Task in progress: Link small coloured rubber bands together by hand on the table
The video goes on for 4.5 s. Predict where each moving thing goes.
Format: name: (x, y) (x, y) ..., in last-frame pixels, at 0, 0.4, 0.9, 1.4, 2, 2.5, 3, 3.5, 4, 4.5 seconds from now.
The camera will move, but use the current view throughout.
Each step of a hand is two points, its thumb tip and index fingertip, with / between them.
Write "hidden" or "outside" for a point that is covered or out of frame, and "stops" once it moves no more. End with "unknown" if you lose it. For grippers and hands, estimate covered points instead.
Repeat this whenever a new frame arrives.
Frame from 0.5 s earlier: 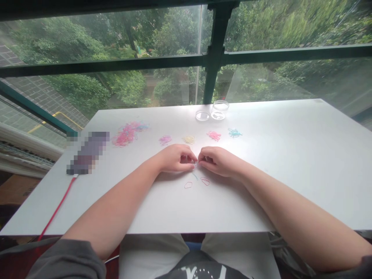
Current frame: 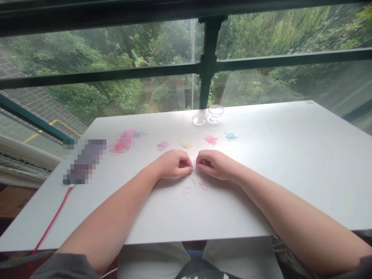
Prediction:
left hand: (191, 171)/(191, 171) (190, 171)/(189, 172) (191, 168)/(190, 169) (192, 166)/(191, 168) (191, 163)/(192, 163) (189, 164)/(189, 165) stops

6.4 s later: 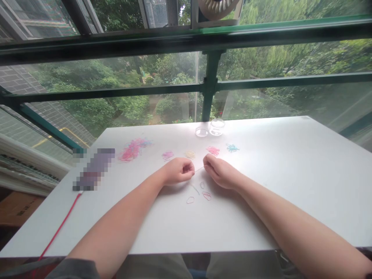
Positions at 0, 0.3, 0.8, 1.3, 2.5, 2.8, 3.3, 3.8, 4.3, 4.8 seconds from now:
purple rubber band: (199, 169) (203, 163) (201, 166) (203, 164) (198, 171) (192, 163) (193, 165) (186, 162) (166, 154) (166, 153)
left hand: (193, 175)/(191, 176) (192, 175)/(191, 176) (193, 174)/(191, 175) (192, 173)/(190, 174) (195, 172)/(194, 173) (191, 161)/(189, 163) (193, 165)/(191, 167) (184, 162)/(184, 164) (164, 154)/(166, 154) (162, 153)/(167, 152)
right hand: (208, 167)/(208, 168) (215, 156)/(215, 157) (210, 162)/(210, 163) (214, 159)/(215, 159) (204, 173)/(203, 174) (208, 173)/(206, 176) (208, 172)/(205, 174) (209, 168)/(208, 170) stops

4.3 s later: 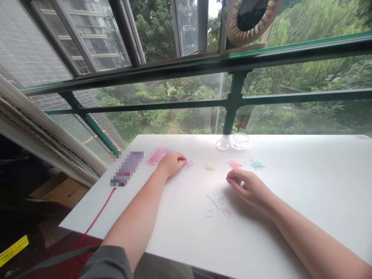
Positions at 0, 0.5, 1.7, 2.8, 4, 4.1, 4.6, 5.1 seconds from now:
left hand: (184, 162)/(186, 162) (183, 161)/(187, 160) (213, 184)/(215, 179) (215, 185)/(217, 187) (217, 186)/(216, 185) (216, 185)/(216, 185) (215, 186)/(215, 187) (210, 182)/(209, 183)
right hand: (230, 181)/(230, 184) (231, 180)/(230, 184) (229, 193)/(227, 195) (228, 191)/(224, 187) (226, 188)/(226, 189) (226, 188)/(227, 189) (227, 189)/(226, 190) (233, 184)/(233, 186)

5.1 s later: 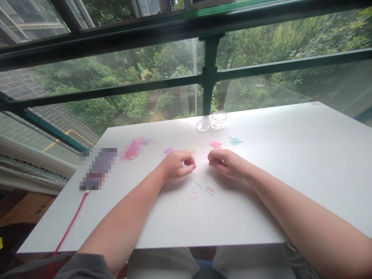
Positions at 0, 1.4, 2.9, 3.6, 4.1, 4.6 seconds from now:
purple rubber band: (202, 164) (199, 168) (197, 170) (168, 151) (168, 150) hidden
left hand: (192, 166)/(192, 168) (195, 169)/(194, 170) (195, 170)/(195, 171) (166, 152)/(168, 152) (165, 151)/(168, 150) (167, 153)/(170, 145)
right hand: (214, 164)/(214, 165) (207, 167)/(207, 169) (211, 167)/(210, 169) stops

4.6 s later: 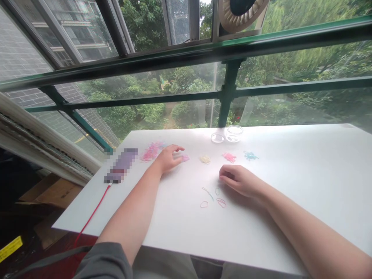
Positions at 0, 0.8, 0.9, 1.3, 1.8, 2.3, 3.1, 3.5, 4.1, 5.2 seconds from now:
teal rubber band loop: (217, 191) (217, 191) (217, 191) (217, 191) (218, 190) (217, 190) (215, 179) (214, 174) stops
left hand: (182, 159)/(185, 151) (191, 159)/(192, 154) (195, 164)/(197, 158) (203, 189)/(207, 186) (201, 188)/(202, 190) (201, 192)/(202, 193) (208, 184)/(208, 182) (211, 177)/(213, 179) (210, 175)/(211, 176) (213, 174)/(211, 174)
right hand: (224, 178)/(225, 182) (224, 180)/(224, 183) (225, 184)/(223, 185) (227, 188)/(221, 187) (225, 185)/(221, 184) (222, 188)/(217, 190) (221, 180)/(218, 182) (220, 177)/(218, 178) (226, 174)/(224, 175) (222, 177)/(221, 178)

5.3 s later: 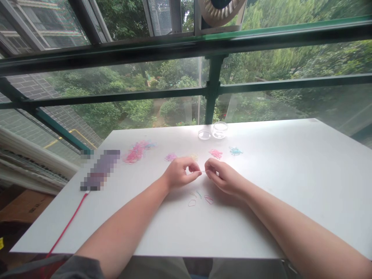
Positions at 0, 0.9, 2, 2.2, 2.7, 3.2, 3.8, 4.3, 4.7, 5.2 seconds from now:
teal rubber band loop: (203, 172) (209, 165) (205, 167) (204, 170) (205, 166) (202, 169) (202, 169) (203, 167) (202, 170) (235, 149)
left hand: (200, 173)/(199, 173) (197, 174)/(197, 176) (202, 174)/(203, 168) (201, 171)/(201, 171) (196, 166)/(195, 168) (199, 169)/(198, 171) (198, 170)/(197, 172) (195, 168)/(195, 171) (197, 170)/(196, 173) (196, 172)/(196, 173)
right hand: (209, 174)/(209, 175) (220, 158)/(221, 161) (207, 169)/(209, 172) (207, 169)/(210, 172) (213, 165)/(215, 169) (205, 170)/(206, 172) (208, 169)/(208, 171) (209, 167)/(214, 169) (207, 172)/(205, 174) (238, 149)/(234, 150)

